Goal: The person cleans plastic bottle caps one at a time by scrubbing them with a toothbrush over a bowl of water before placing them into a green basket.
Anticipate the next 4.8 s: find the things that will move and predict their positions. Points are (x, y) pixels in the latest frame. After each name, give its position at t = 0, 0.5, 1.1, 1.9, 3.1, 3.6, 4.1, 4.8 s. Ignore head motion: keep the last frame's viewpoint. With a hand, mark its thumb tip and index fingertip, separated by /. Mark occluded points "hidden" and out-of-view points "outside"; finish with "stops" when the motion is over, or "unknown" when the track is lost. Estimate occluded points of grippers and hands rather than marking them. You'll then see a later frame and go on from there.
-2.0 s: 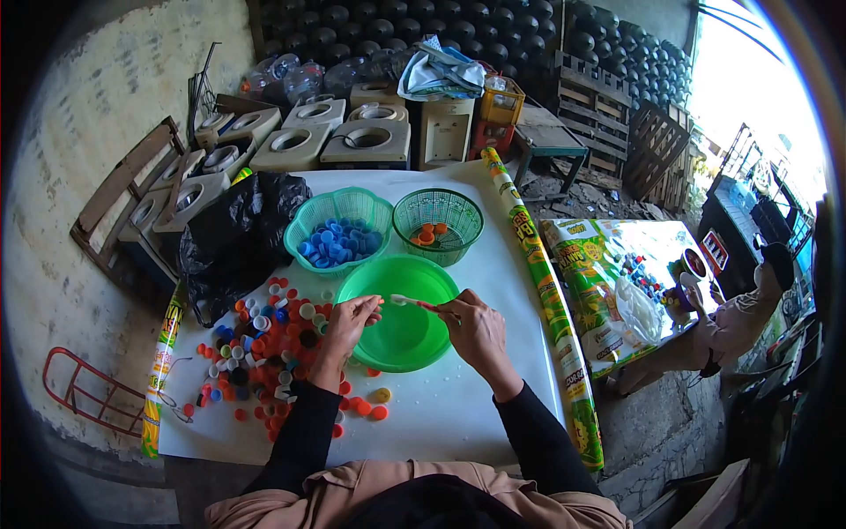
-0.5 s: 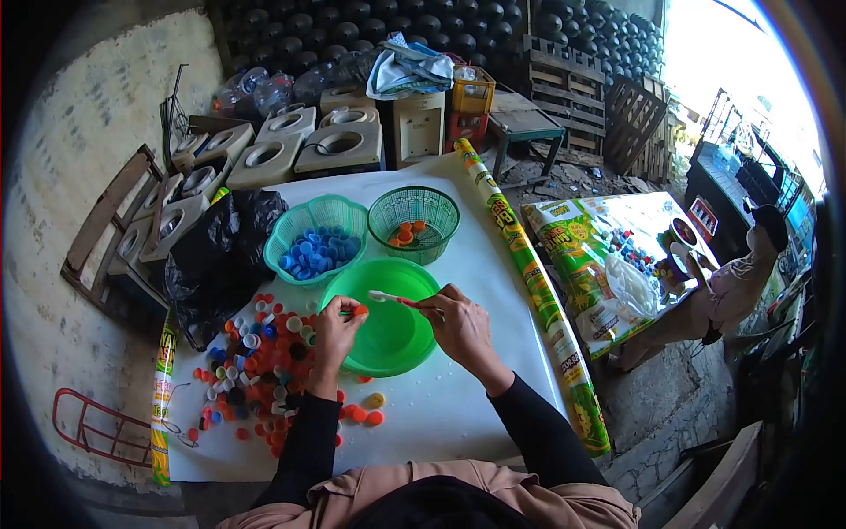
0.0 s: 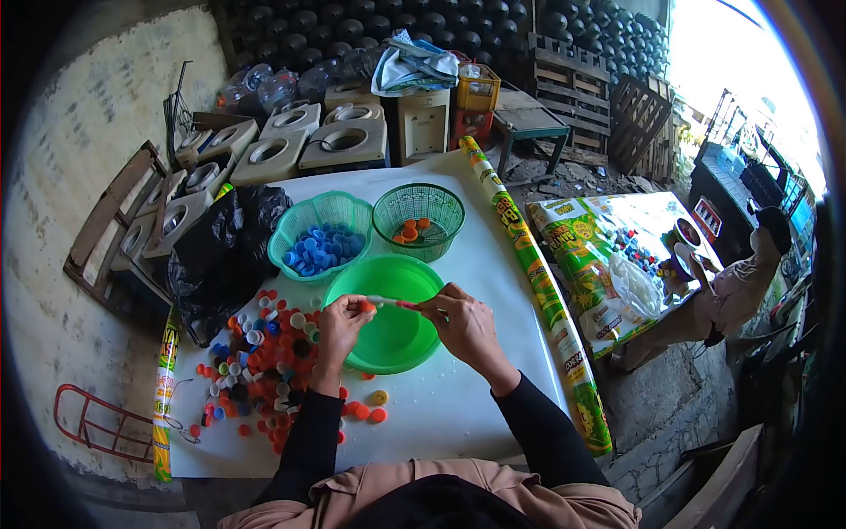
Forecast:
red and white toothbrush: (402, 304) (420, 301) (425, 305) (408, 313) (397, 326) (422, 312) (412, 318) (412, 330)
orange bottle cap: hidden hidden hidden hidden (356, 332) (371, 320) (367, 319) (379, 325)
left hand: (372, 312)/(365, 301) (370, 309)/(364, 300) (399, 226)/(397, 211) (358, 388)/(354, 380) (362, 340)/(349, 327) (370, 319)/(367, 319) (365, 321)/(364, 312) (377, 325)/(375, 312)
right hand: (427, 311)/(424, 307) (442, 310)/(439, 305) (444, 309)/(443, 305) (433, 318)/(429, 312) (424, 331)/(417, 322) (434, 314)/(431, 310) (432, 324)/(428, 318) (437, 339)/(435, 335)

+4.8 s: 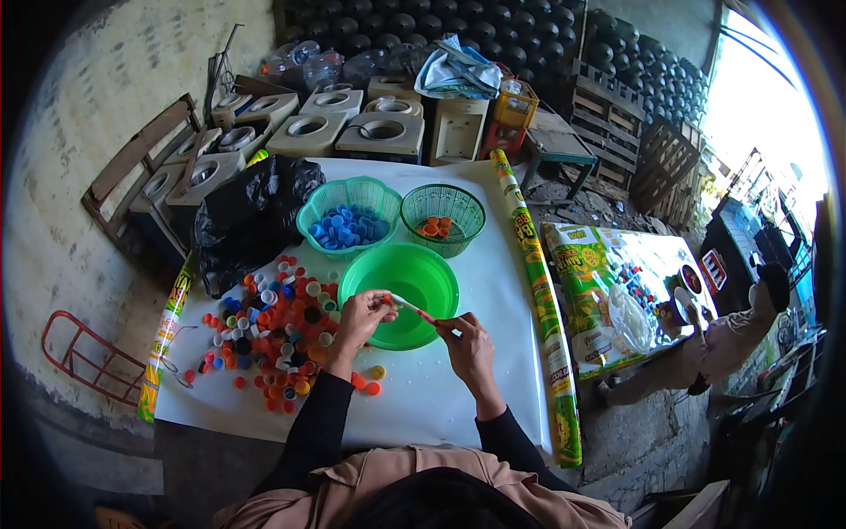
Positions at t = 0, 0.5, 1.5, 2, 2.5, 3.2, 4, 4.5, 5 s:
red and white toothbrush: (422, 313) (430, 318) (434, 339) (426, 329) (426, 329) (425, 306) (426, 314) (428, 319) (435, 316)
orange bottle cap: hidden hidden hidden hidden hidden (365, 340) (391, 298) stops
left hand: (390, 304)/(390, 293) (378, 306)/(378, 293) (374, 251)/(374, 236) (334, 351)/(327, 342) (371, 354)/(364, 352) (360, 346)/(356, 342) (396, 302)/(394, 292) (398, 312)/(400, 298) (398, 309)/(397, 289)
right hand: (443, 326)/(442, 322) (447, 337)/(448, 333) (451, 358)/(453, 351) (446, 346)/(447, 337) (446, 346)/(447, 339) (442, 316)/(437, 308) (445, 331)/(443, 325) (448, 333)/(444, 326) (453, 330)/(448, 323)

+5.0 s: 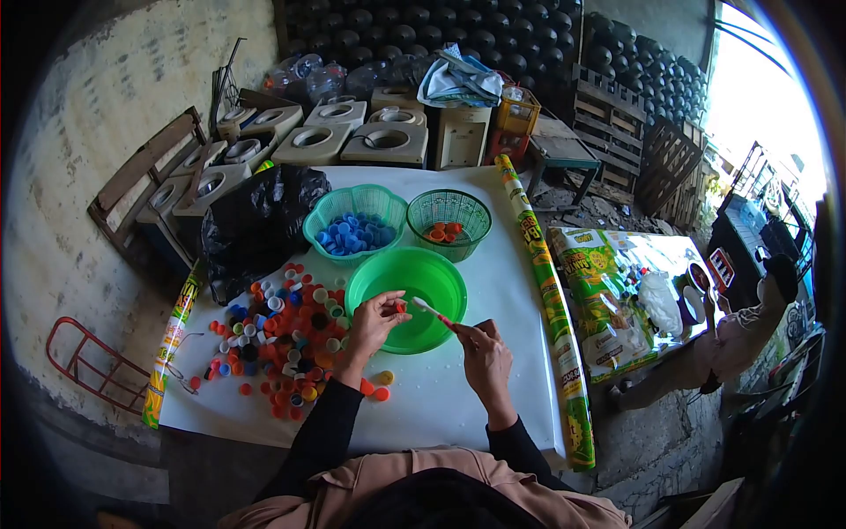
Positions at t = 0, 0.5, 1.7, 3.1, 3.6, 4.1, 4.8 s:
red and white toothbrush: (443, 319) (449, 320) (451, 321) (429, 314) (422, 309) (430, 312) (430, 316)
orange bottle cap: hidden hidden hidden hidden (353, 317) (397, 299) (396, 304)
left hand: (406, 313)/(405, 293) (406, 311)/(404, 291) (341, 359)/(337, 348) (352, 370)/(348, 365) (347, 317)/(350, 319) (388, 296)/(396, 291) (401, 308)/(399, 292)
right hand: (461, 332)/(456, 326) (466, 335)/(464, 328) (468, 338)/(466, 329) (444, 320)/(442, 312) (450, 321)/(450, 314) (448, 336)/(445, 329) (456, 329)/(451, 323)

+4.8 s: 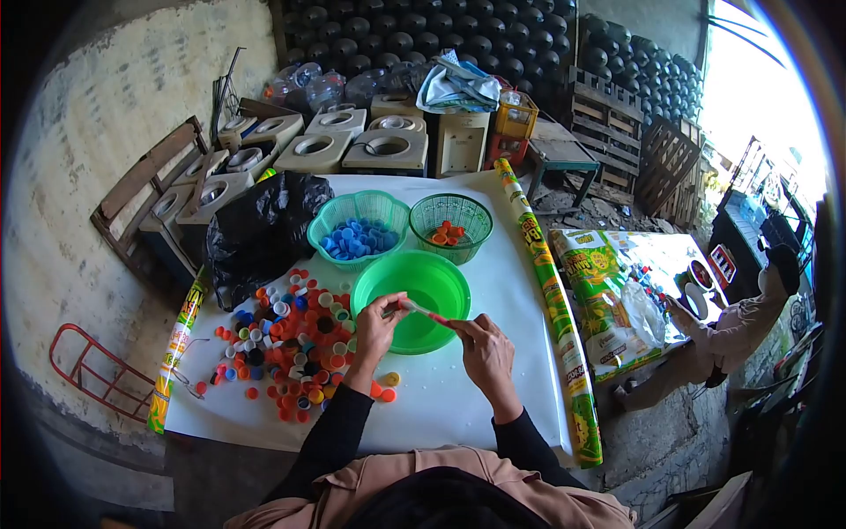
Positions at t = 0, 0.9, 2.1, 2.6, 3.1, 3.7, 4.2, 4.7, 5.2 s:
red and white toothbrush: (435, 316) (424, 312) (430, 311) (426, 309) (423, 302) (429, 308) (444, 307) stops
orange bottle cap: (400, 305) (389, 302) (388, 304) (389, 303) (386, 296) (385, 286) (419, 250) hidden hidden
left hand: (406, 310)/(404, 294) (388, 293)/(394, 290) (392, 308)/(385, 297) (394, 308)/(388, 296) (383, 290)/(388, 292) (389, 288)/(386, 279) (421, 252)/(421, 244) (380, 257)/(382, 243) (345, 363)/(342, 355)
right hand: (461, 328)/(456, 322) (446, 325)/(441, 320) (446, 321)/(438, 313) (447, 322)/(444, 314) (449, 318)/(445, 314) (452, 319)/(449, 314) (465, 320)/(462, 315) stops

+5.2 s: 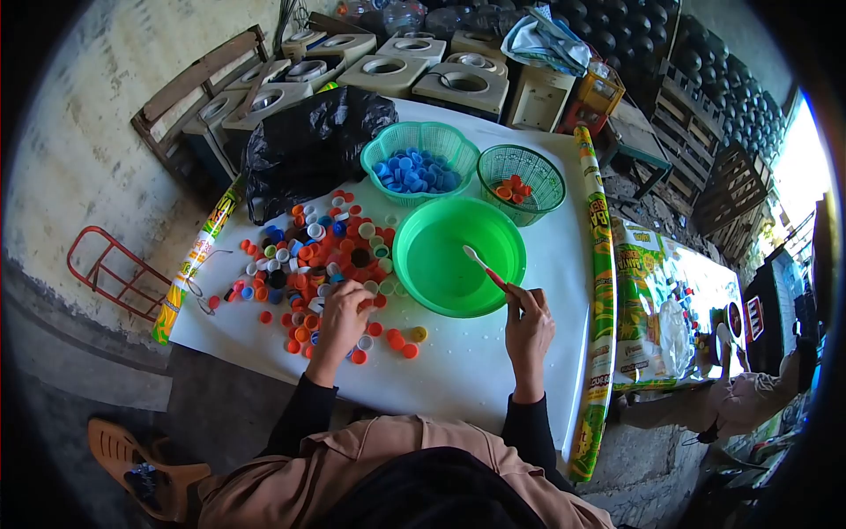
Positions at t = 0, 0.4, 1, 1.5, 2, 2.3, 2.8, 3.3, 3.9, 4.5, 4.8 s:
orange bottle cap: hidden hidden (437, 242) (448, 247) (444, 255) (441, 254) (446, 251) (442, 252) (444, 251) (443, 254) (454, 245)
left hand: (373, 307)/(372, 297) (378, 301)/(377, 298) (435, 232)/(437, 226) (451, 251)/(453, 240) (446, 263)/(445, 244) (445, 262)/(445, 244) (445, 252)/(447, 237) (449, 262)/(445, 243) (447, 261)/(445, 239) (450, 261)/(446, 248) (458, 251)/(454, 238)

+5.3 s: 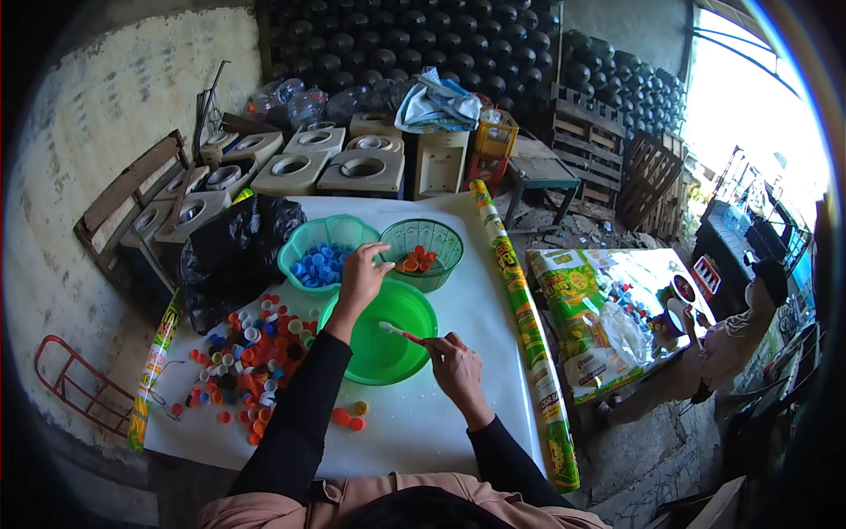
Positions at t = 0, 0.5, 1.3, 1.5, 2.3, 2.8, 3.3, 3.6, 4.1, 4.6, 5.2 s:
orange bottle cap: hidden hidden (313, 330) (348, 323) (364, 325) (364, 330) (368, 333) (366, 333) (366, 332) (371, 329) (370, 335)
left hand: (391, 265)/(388, 245) (283, 359)/(278, 352) (313, 336)/(310, 337) (347, 323)/(346, 320) (367, 329)/(365, 321) (370, 337)/(365, 322) (370, 343)/(369, 326) (369, 341)/(365, 327) (374, 337)/(370, 327) (370, 330)/(374, 322) (377, 343)/(370, 329)

